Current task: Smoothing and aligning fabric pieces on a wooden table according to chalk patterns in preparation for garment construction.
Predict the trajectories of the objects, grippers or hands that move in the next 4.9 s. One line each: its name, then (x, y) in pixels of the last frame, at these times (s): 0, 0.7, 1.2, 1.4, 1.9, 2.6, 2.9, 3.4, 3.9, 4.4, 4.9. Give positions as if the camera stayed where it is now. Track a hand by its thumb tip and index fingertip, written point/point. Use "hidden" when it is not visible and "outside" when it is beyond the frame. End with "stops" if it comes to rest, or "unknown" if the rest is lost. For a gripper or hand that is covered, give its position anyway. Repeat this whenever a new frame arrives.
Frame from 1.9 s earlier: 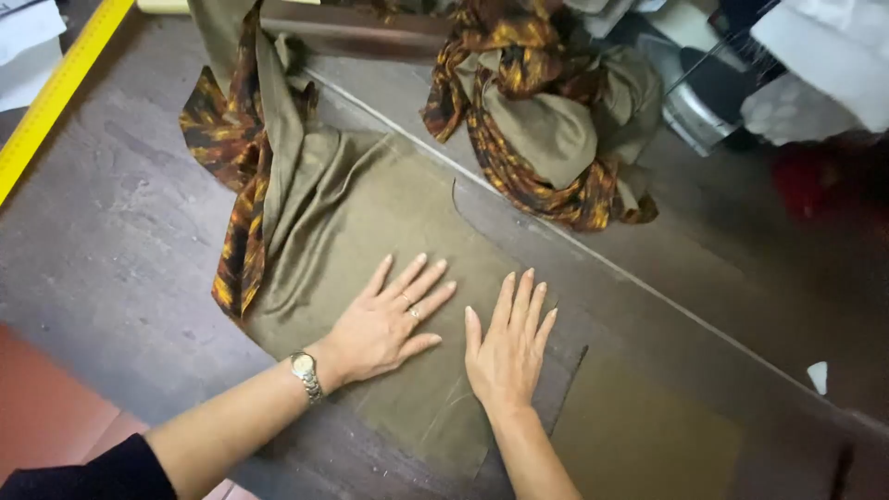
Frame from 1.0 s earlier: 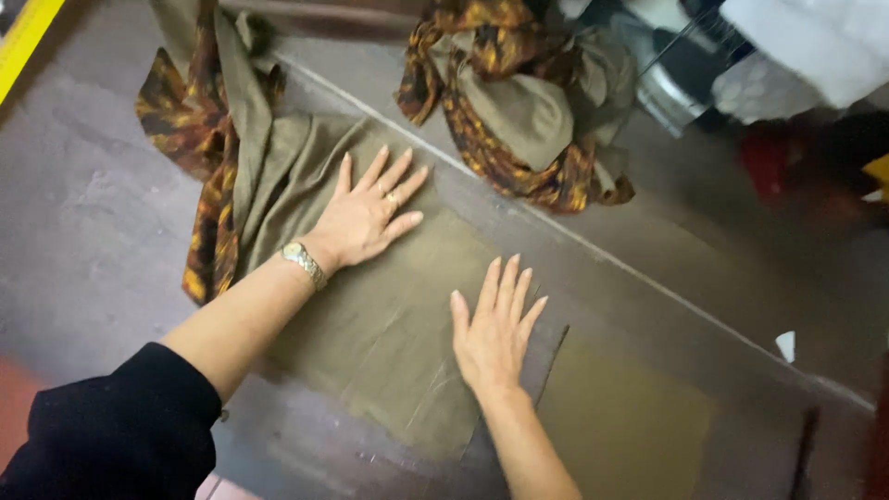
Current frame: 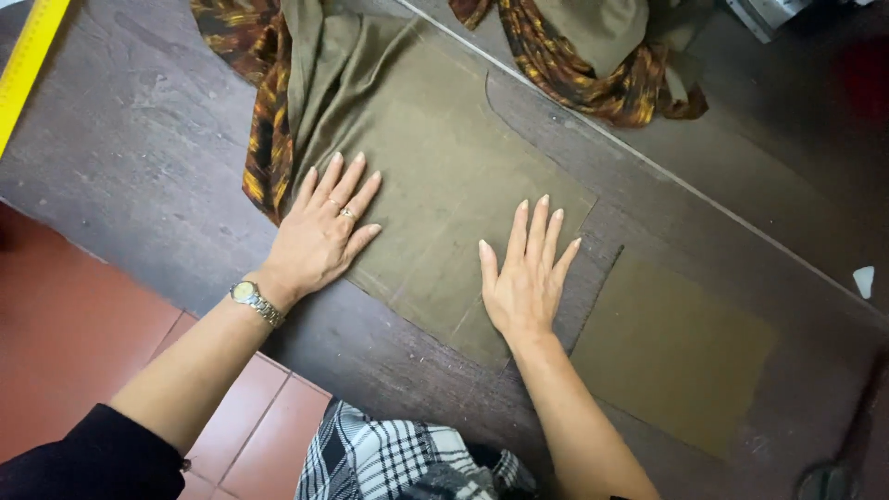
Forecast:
large olive fabric panel with chalk marks: (396, 153) (396, 153) (396, 153) (396, 153) (396, 153) (397, 154) (394, 153) (382, 137) (365, 139) (371, 131) (376, 133)
left hand: (379, 229)/(378, 175) (391, 254)/(394, 195) (396, 246)/(407, 185) (409, 293)/(434, 246) (456, 348)/(455, 338) (466, 378)/(472, 357) (472, 368)/(469, 357) (410, 350)/(426, 332) (269, 266)/(300, 247) (289, 246)/(310, 238) (280, 234)/(317, 223)
right hand: (482, 246)/(523, 206) (504, 257)/(541, 218) (481, 291)/(522, 256) (551, 349)/(561, 334) (508, 376)/(508, 382) (494, 372)/(491, 377) (528, 376)/(501, 376) (500, 350)/(480, 361) (494, 349)/(483, 363) (511, 343)/(503, 354) (495, 343)/(486, 357)

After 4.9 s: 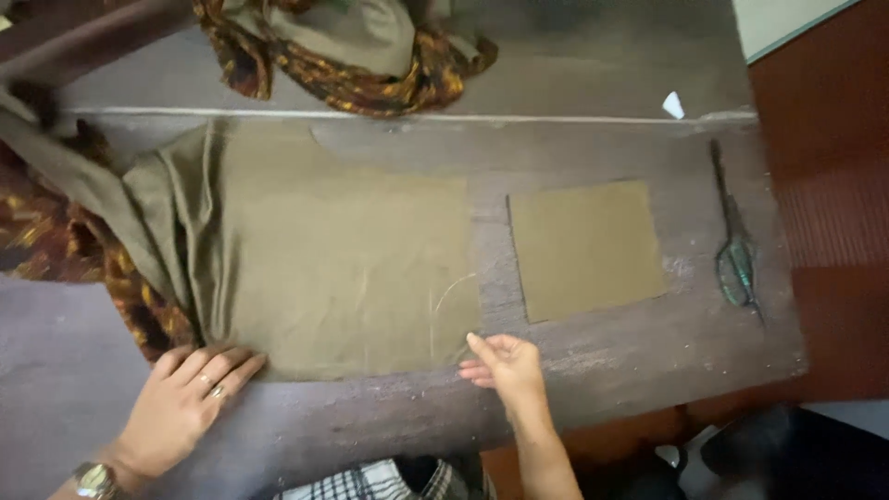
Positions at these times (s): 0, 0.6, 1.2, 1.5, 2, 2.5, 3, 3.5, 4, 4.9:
large olive fabric panel with chalk marks: (257, 250) (269, 251) (360, 140) (481, 129) (476, 88) (556, 31) (499, 153) (492, 202) (486, 211) (488, 218)
left hand: (235, 388)/(261, 353) (268, 357)/(276, 339) (434, 128)/(434, 124) (527, 85)/(533, 79) outside unknown
right hand: (470, 336)/(471, 350) (479, 308)/(490, 322) (620, 117)/(612, 124) (726, 93)/(715, 103) (741, 58)/(733, 65) (794, 74)/(798, 86) (676, 216)/(670, 223) (672, 253)/(667, 260) (674, 250)/(659, 258) (685, 251)/(663, 258)

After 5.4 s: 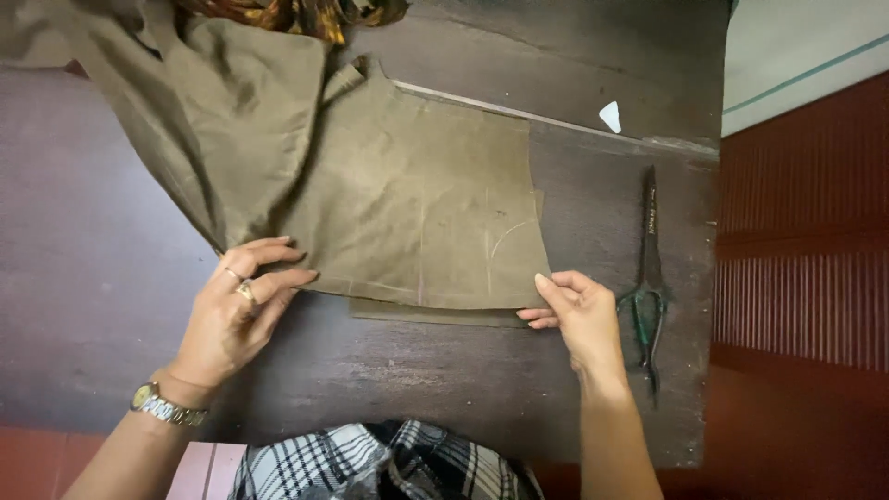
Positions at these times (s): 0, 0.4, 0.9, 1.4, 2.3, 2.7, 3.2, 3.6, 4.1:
left hand: (298, 283)/(312, 279) (305, 299)/(315, 295) (307, 303)/(320, 288) (308, 297)/(320, 290) (304, 302)/(317, 297) (307, 302)/(321, 296) (306, 300)/(320, 294) (307, 299)/(320, 295) (309, 313)/(319, 299)

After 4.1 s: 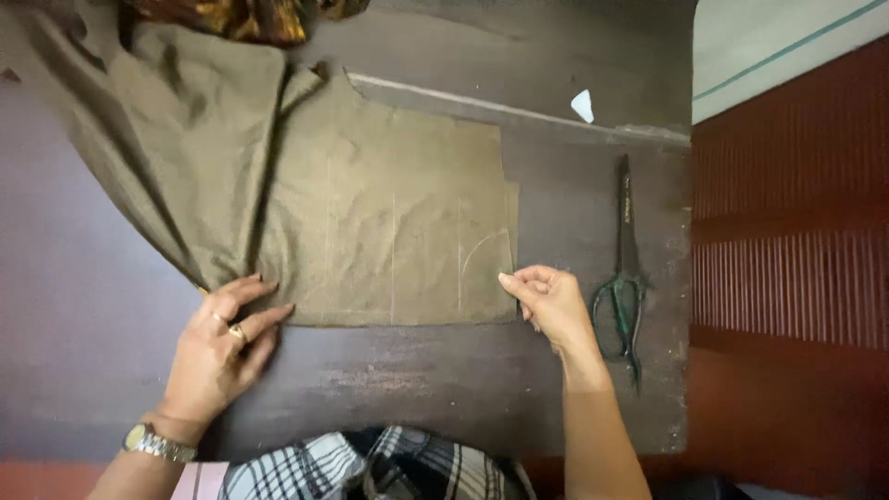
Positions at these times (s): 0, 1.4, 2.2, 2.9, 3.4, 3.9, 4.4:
large olive fabric panel with chalk marks: (278, 187) (281, 177) (292, 174) (289, 170) (293, 201) (281, 200) (289, 205)
left hand: (278, 325)/(288, 310) (421, 137)/(440, 118) (437, 141)/(453, 117) (442, 133)/(465, 113) (321, 128)/(321, 97) (281, 130)/(283, 88) (331, 144)/(330, 104)
right hand: (504, 277)/(509, 284) (514, 260)/(503, 276) stops

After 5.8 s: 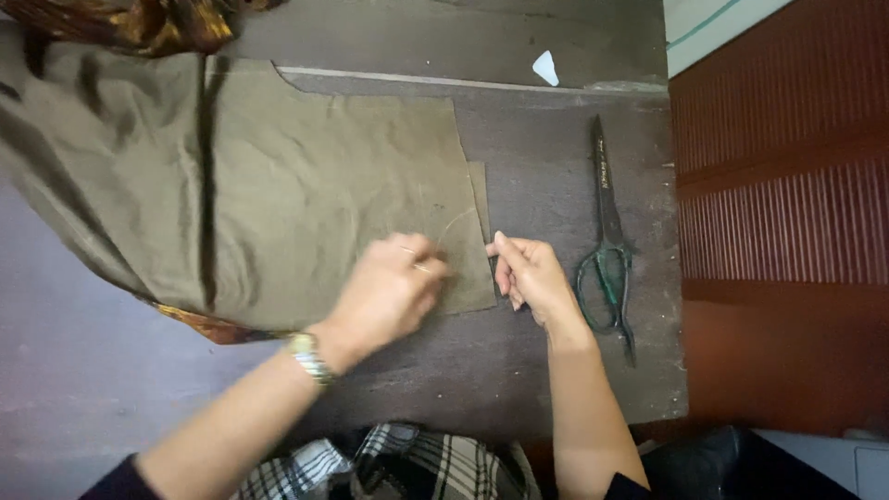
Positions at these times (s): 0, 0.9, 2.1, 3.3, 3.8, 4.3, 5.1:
large olive fabric panel with chalk marks: (236, 194) (270, 200) (269, 204) (257, 192) (229, 198) (233, 196) (239, 198)
left hand: (428, 288)/(433, 278) (433, 291)/(453, 269) (434, 286)/(455, 263) (298, 275)/(310, 248) (243, 350)/(252, 318) (236, 337)/(254, 313) (239, 351)/(250, 328)
right hand: (499, 235)/(482, 252) (508, 232)/(483, 256) (498, 255)/(488, 274) (486, 276)/(491, 280) (479, 273)/(490, 288) stops

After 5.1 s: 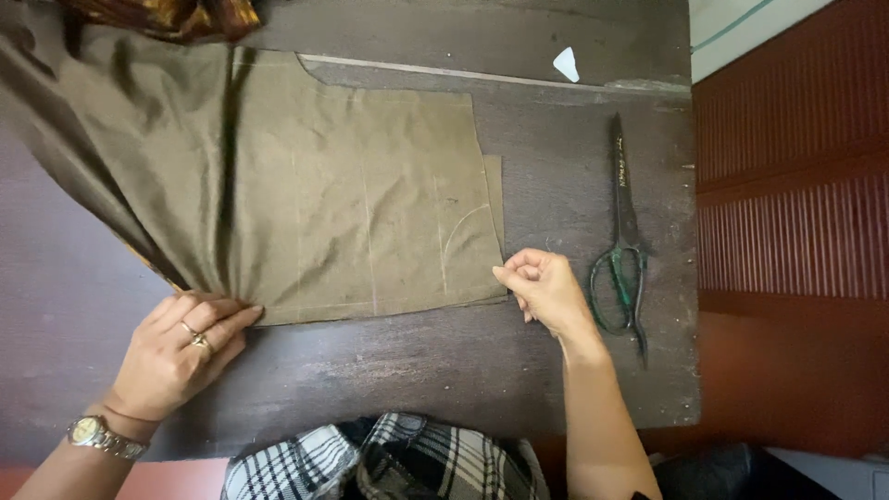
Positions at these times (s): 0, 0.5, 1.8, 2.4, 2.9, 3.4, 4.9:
large olive fabric panel with chalk marks: (257, 181) (260, 186) (295, 154) (294, 157) (304, 170) (310, 169) (288, 159)
left hand: (249, 332)/(260, 309) (262, 338)/(273, 314) (433, 135)/(437, 107) (436, 126)/(454, 103) (436, 218)/(455, 192) (437, 222)/(458, 202) (437, 126)/(442, 84)

